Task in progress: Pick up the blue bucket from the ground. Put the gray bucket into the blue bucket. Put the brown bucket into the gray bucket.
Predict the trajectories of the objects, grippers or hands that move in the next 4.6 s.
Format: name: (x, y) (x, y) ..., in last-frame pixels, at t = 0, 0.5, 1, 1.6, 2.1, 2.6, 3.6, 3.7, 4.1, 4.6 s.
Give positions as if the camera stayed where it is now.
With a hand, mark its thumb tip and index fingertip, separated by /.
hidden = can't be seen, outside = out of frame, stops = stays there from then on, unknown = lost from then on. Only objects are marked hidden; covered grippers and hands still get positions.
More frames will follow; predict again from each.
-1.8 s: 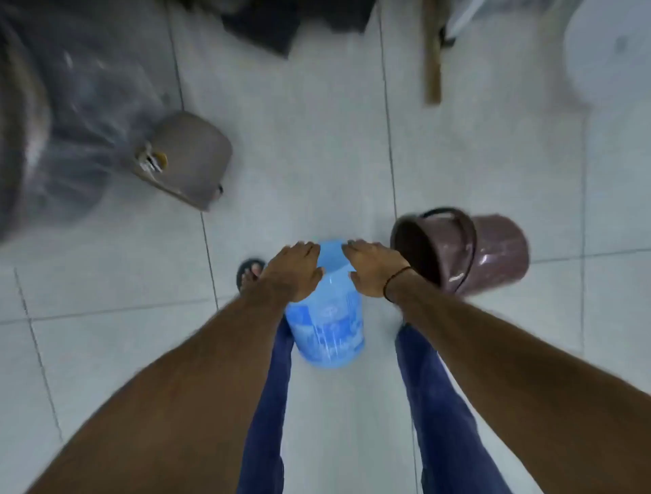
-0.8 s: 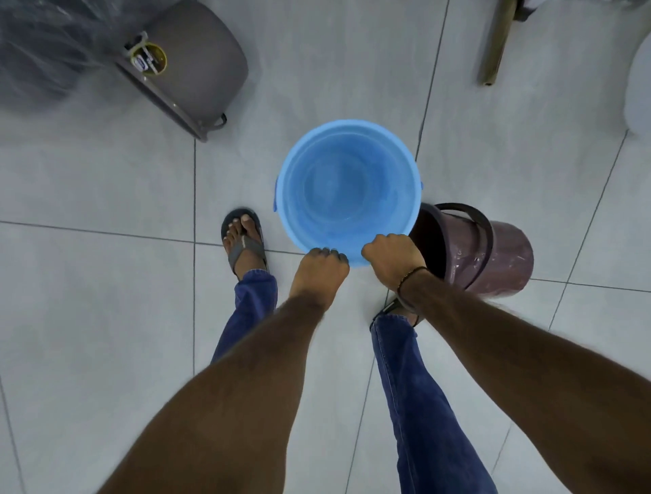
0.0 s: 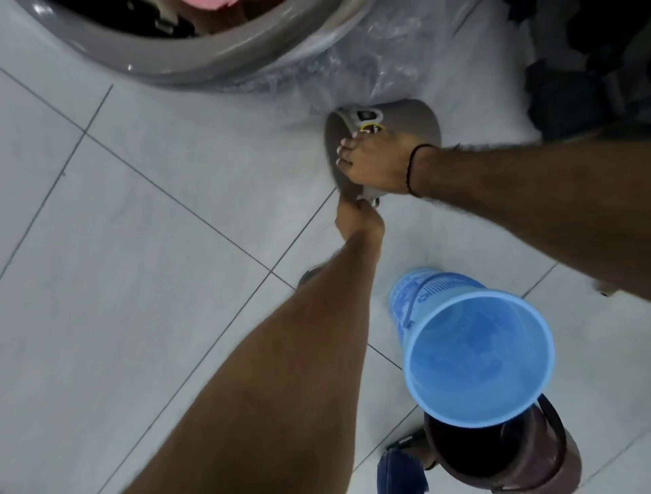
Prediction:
small gray bucket: (382, 143) (391, 155) (439, 220) (443, 237) (443, 237) (443, 237) (440, 228) (429, 224) (414, 221) (454, 182)
brown plastic bucket: (503, 450) (503, 450) (503, 450) (533, 462) (528, 456) (633, 399) (643, 414) stops
left hand: (358, 202)/(352, 192) (407, 193)/(408, 192) (422, 270)/(416, 263) outside/(552, 477) outside (615, 480)/(618, 469) (435, 291)/(460, 260) (418, 269)/(441, 245) (358, 233)/(368, 232) (354, 203)/(400, 195)
right hand: (363, 160)/(350, 147) (436, 176)/(434, 176) (512, 271)/(495, 263) (602, 480)/(581, 453) (593, 484)/(578, 473) outside/(648, 484) (534, 300)/(511, 275) (508, 265)/(488, 249) (466, 239)/(460, 241) (565, 250)/(549, 234)

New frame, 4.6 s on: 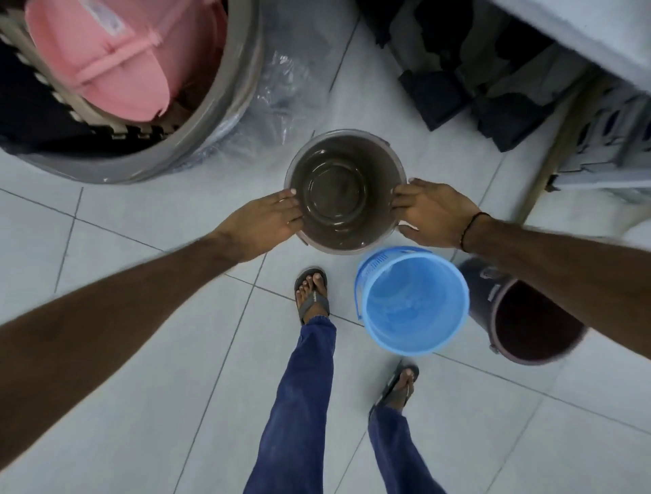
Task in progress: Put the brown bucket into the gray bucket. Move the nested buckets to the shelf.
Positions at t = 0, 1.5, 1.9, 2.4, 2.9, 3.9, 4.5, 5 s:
blue plastic bucket: (412, 300) (420, 299) (441, 299) outside outside (556, 346) hidden hidden
small gray bucket: (345, 190) (407, 289) (426, 267) (608, 316) (595, 339) (519, 333) outside hidden
brown plastic bucket: (527, 314) (527, 314) (527, 314) (527, 314) hidden hidden outside hidden
left hand: (271, 229)/(297, 216) (371, 321)/(385, 317) (380, 311)/(402, 306) (569, 378)/(625, 390) (554, 362)/(597, 371) (523, 331)/(505, 326) unknown
right hand: (402, 223)/(398, 213) (443, 339)/(428, 330) (478, 326)/(463, 314) outside outside/(646, 407) (571, 375)/(571, 368) unknown

